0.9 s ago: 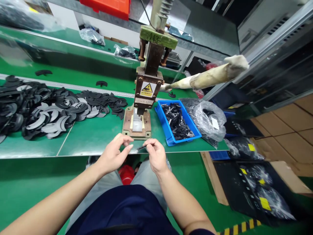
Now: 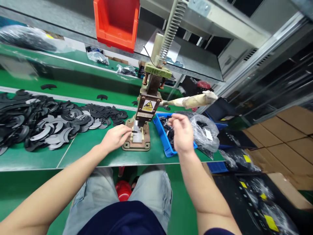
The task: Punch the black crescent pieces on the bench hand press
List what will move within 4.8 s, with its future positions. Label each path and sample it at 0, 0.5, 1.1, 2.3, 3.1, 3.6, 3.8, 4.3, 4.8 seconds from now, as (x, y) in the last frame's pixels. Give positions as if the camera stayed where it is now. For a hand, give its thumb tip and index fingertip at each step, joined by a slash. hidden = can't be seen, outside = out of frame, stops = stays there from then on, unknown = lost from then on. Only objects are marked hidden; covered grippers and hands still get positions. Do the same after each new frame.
tape-wrapped press lever: (191, 102) (180, 114) (168, 127) stops
black crescent piece: hidden hidden hidden (108, 152) (131, 129) (134, 126) (135, 126) (138, 129) (138, 129)
black crescent piece: hidden hidden hidden hidden hidden hidden hidden (119, 122) (120, 131)
left hand: (130, 133)/(132, 132) (132, 131)/(137, 131) (114, 123)/(116, 121) (112, 152)/(111, 153) (134, 130)/(130, 129) (138, 129)/(135, 129) (139, 129)/(136, 129) (120, 124)/(119, 123) (122, 132)/(122, 130)
right hand: (176, 119)/(174, 116) (186, 122)/(182, 121) (163, 148)/(164, 151) stops

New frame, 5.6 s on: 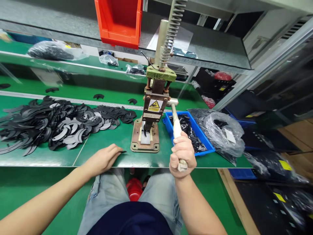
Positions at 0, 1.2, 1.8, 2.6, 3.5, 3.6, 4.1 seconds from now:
tape-wrapped press lever: (178, 129) (176, 129) (176, 129) (203, 100) stops
black crescent piece: (145, 131) (145, 131) (145, 131) (139, 132) (141, 147) (141, 148) (141, 153)
black crescent piece: (121, 151) (139, 124) (139, 128) (132, 132) (135, 145) (134, 149) (139, 157)
left hand: (118, 154)/(124, 151) (141, 126)/(138, 129) (144, 129)/(139, 130) (137, 130)/(130, 135) (139, 144)/(133, 148) (137, 143)/(132, 145) (143, 146)/(132, 154)
right hand: (173, 154)/(174, 157) (173, 154)/(174, 157) (174, 153)/(174, 157) (185, 125)/(187, 117) (142, 150)/(142, 149) (143, 151)/(143, 151) (145, 155)/(144, 153)

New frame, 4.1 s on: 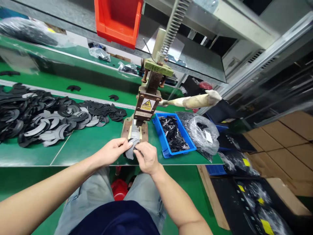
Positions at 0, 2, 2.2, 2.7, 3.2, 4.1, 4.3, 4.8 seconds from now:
narrow black clip strip: hidden hidden hidden (173, 136) (166, 145) (142, 159) (140, 149) (136, 128)
left hand: (133, 142)/(122, 150) (128, 159)/(124, 162) (128, 160)/(124, 163) (129, 161)/(124, 163) (132, 157)/(131, 156) (136, 163)/(139, 161) (131, 151)/(133, 150) (129, 130)/(134, 130)
right hand: (135, 151)/(133, 150) (172, 118)/(174, 116) (168, 134)/(170, 131) (170, 137)/(172, 135) (164, 148)/(164, 140) (142, 163)/(142, 153) (149, 153)/(150, 141) (189, 111)/(191, 100)

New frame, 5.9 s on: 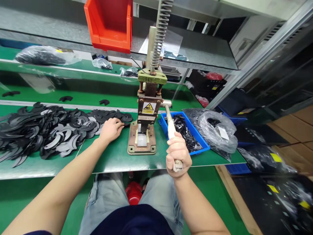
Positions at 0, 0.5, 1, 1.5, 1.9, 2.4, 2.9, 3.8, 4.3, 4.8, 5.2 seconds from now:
black crescent piece: (122, 125) (116, 138) (124, 139) (124, 142) (127, 134) (137, 129) (140, 130) (141, 133) stops
black crescent piece: hidden hidden hidden hidden hidden hidden hidden (124, 128) (126, 134) (135, 131) (136, 131)
left hand: (123, 126)/(123, 125) (119, 134)/(117, 135) (121, 141)/(120, 139) (120, 142)/(121, 142) (129, 134)/(124, 136) (143, 131)/(136, 132) (145, 133)/(140, 133) (122, 133)/(119, 131) (126, 136)/(125, 137) (140, 132)/(134, 133) (141, 132)/(136, 131)

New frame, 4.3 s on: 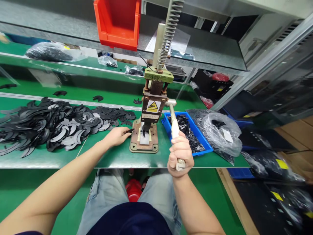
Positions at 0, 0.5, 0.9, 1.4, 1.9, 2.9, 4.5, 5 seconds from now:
tape-wrapped press lever: (175, 129) (176, 130) (176, 130) (175, 129) (201, 102) stops
black crescent piece: (144, 131) (144, 131) (144, 131) (144, 131) (139, 134) (139, 157) (143, 160) (171, 124)
black crescent piece: (129, 132) (138, 129) (139, 129) (139, 129) (133, 134) (133, 151) (144, 165) (169, 125)
left hand: (129, 134)/(128, 135) (143, 130)/(137, 131) (144, 131)/(139, 130) (144, 132)/(139, 131) (138, 132)/(131, 134) unknown
right hand: (172, 154)/(172, 157) (172, 154)/(172, 157) (171, 155)/(173, 158) (173, 157)/(173, 158) (182, 123)/(191, 113) (136, 161)/(139, 157) (150, 161)/(148, 157) (175, 121)/(172, 121)

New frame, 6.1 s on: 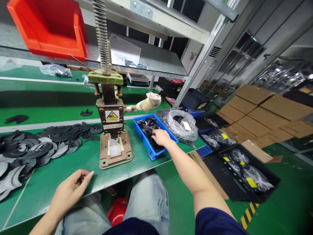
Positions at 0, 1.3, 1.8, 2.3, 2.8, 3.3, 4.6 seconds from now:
tape-wrapped press lever: (144, 105) (144, 105) (140, 105) (135, 131) stops
narrow black clip strip: hidden (120, 174) (110, 143) (110, 141) hidden hidden hidden
black crescent piece: hidden hidden hidden hidden (93, 137) (87, 143) (102, 140)
left hand: (94, 175)/(89, 179) (113, 182)/(114, 174) (105, 144)/(107, 142) (109, 143)/(113, 143) (91, 140)/(94, 135) (87, 147)/(92, 146) (105, 141)/(102, 141)
right hand: (151, 138)/(153, 134) (122, 175)/(119, 165) (141, 116)/(148, 85) (134, 154)/(137, 158) stops

